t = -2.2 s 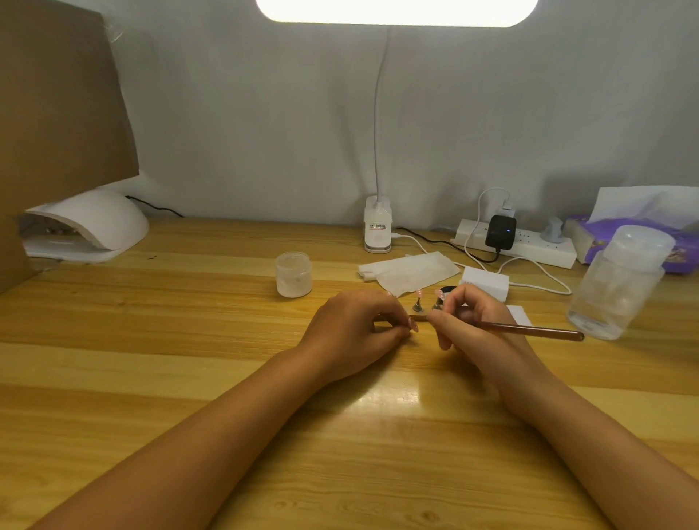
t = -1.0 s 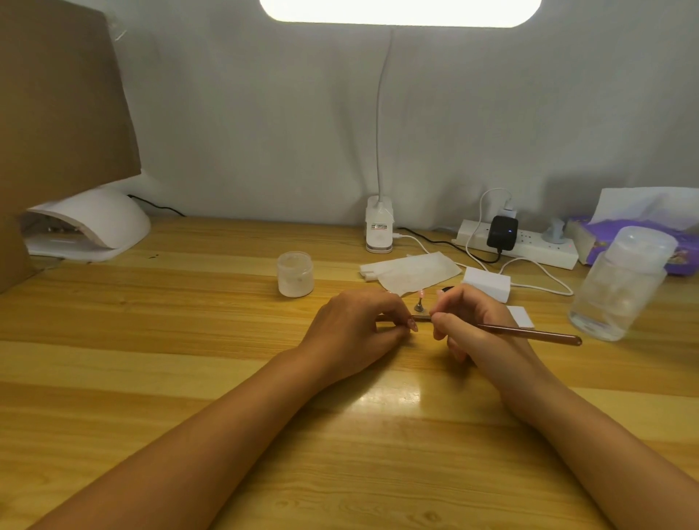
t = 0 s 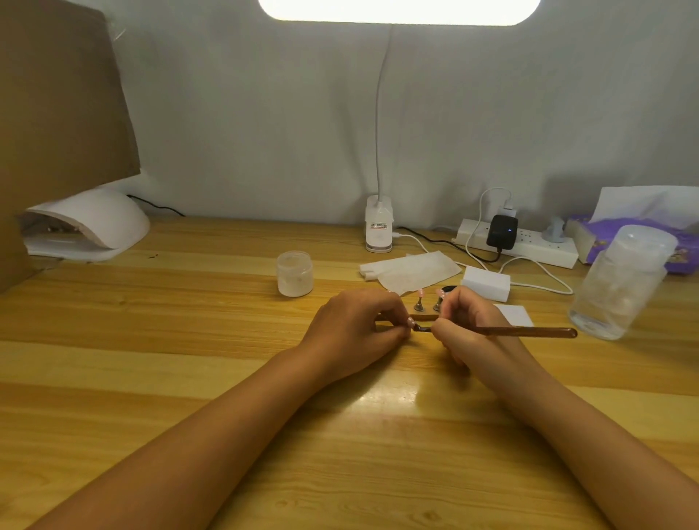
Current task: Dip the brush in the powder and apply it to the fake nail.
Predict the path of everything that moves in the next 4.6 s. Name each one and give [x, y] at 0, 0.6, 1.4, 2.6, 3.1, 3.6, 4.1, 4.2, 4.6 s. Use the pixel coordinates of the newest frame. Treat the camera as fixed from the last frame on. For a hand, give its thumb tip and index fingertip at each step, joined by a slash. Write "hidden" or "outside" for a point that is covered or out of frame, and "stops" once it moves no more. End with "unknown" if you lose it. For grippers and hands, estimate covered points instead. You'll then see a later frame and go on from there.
rose-gold nail brush: [495, 331] [495, 331] [494, 329] [494, 332] [494, 332] [504, 326] [495, 332] [495, 331] [480, 350]
right hand: [426, 324]/[430, 322] [428, 326]/[435, 323] [425, 317]/[431, 316] [424, 324]/[426, 317] [425, 323]/[427, 314] [432, 317]/[434, 311] [427, 326]/[432, 317] [429, 325]/[434, 317] [432, 306]/[432, 293]

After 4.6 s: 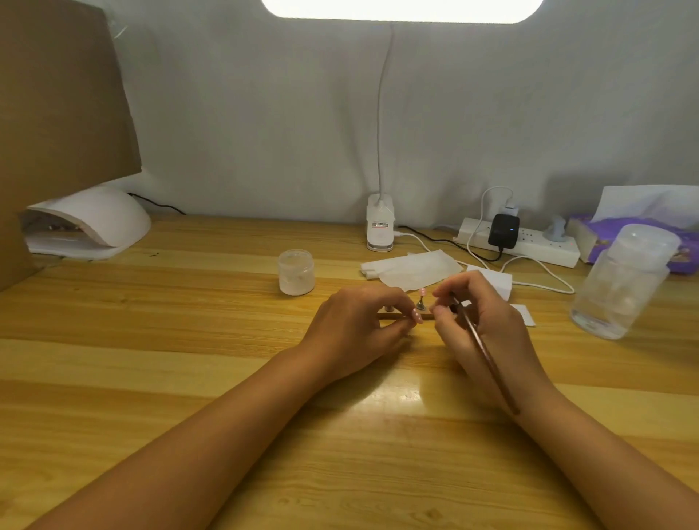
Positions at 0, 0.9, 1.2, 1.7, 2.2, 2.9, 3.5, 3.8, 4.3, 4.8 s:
rose-gold nail brush: [482, 349] [454, 359] [452, 359] [453, 358] [452, 356] [445, 367] [441, 374] [446, 369] [460, 366] [503, 349]
pink fake nail on small metal stand: [417, 316] [418, 314] [418, 313] [422, 314] [416, 318] [404, 293] stops
pink fake nail on small metal stand: hidden hidden hidden [399, 315] [399, 315] [399, 315] [418, 320] [428, 325] [428, 318] [418, 323]
long nail stand holder bar: [406, 315] [406, 315] [406, 315] [407, 314] [413, 325] [414, 328] [405, 313] [413, 312] stops
left hand: [414, 321]/[419, 316] [412, 321]/[414, 307] [414, 320]/[413, 299] [393, 311]/[382, 276] [405, 325]/[411, 292] [407, 327]/[411, 299] [392, 307]/[386, 280] [397, 304]/[395, 282] [425, 336]/[421, 321] [412, 330]/[414, 323]
right hand: [434, 305]/[434, 292] [417, 326]/[423, 296] [414, 324]/[422, 298] [417, 323]/[425, 295] [423, 321]/[431, 294] [413, 330]/[416, 304] [408, 337]/[413, 307] [410, 327]/[421, 300] [415, 320]/[432, 298] [439, 284]/[449, 281]

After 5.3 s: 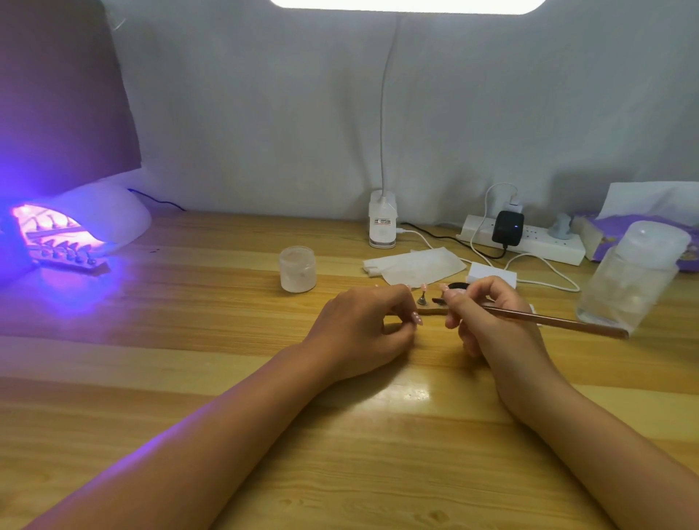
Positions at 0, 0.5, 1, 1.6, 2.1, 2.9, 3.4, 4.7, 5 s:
rose-gold nail brush: [529, 318] [511, 324] [505, 329] [516, 318] [509, 315] [512, 316] [513, 314] [514, 314] [510, 323]
right hand: [447, 287]/[455, 299] [429, 298]/[443, 308] [422, 306]/[435, 315] [439, 290]/[452, 303] [435, 300]/[447, 316] [441, 293]/[447, 311] [445, 280]/[436, 300] [448, 277]/[447, 303] [437, 300]/[448, 308]

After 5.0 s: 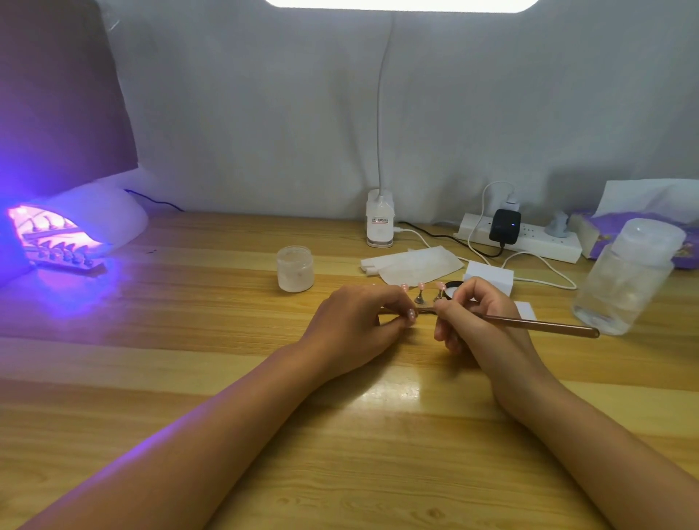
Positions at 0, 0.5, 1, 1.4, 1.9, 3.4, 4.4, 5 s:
right hand: [434, 299]/[445, 306] [423, 303]/[433, 312] [432, 312]/[443, 316] [426, 303]/[437, 309] [427, 314]/[438, 317] [435, 286]/[438, 290] [431, 304]/[441, 313] [434, 293]/[445, 306]

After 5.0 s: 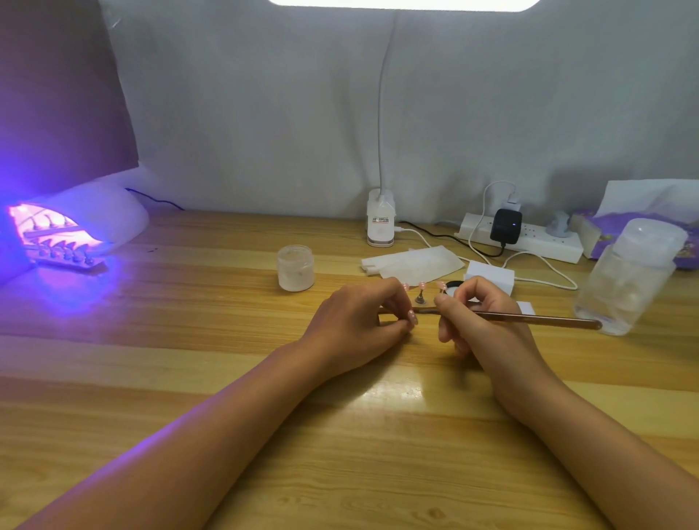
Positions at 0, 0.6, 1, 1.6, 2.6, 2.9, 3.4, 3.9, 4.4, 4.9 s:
rose-gold nail brush: [507, 317] [502, 325] [510, 320] [495, 330] [499, 330] [515, 324] [508, 326] [508, 325] [503, 331] [508, 331]
right hand: [435, 293]/[446, 306] [430, 312]/[438, 319] [435, 307]/[443, 314] [419, 312]/[429, 314] [421, 311]/[431, 313] [433, 305]/[443, 312] [428, 315]/[437, 317] [429, 313]/[437, 316] [424, 313]/[433, 312] [429, 306]/[438, 307]

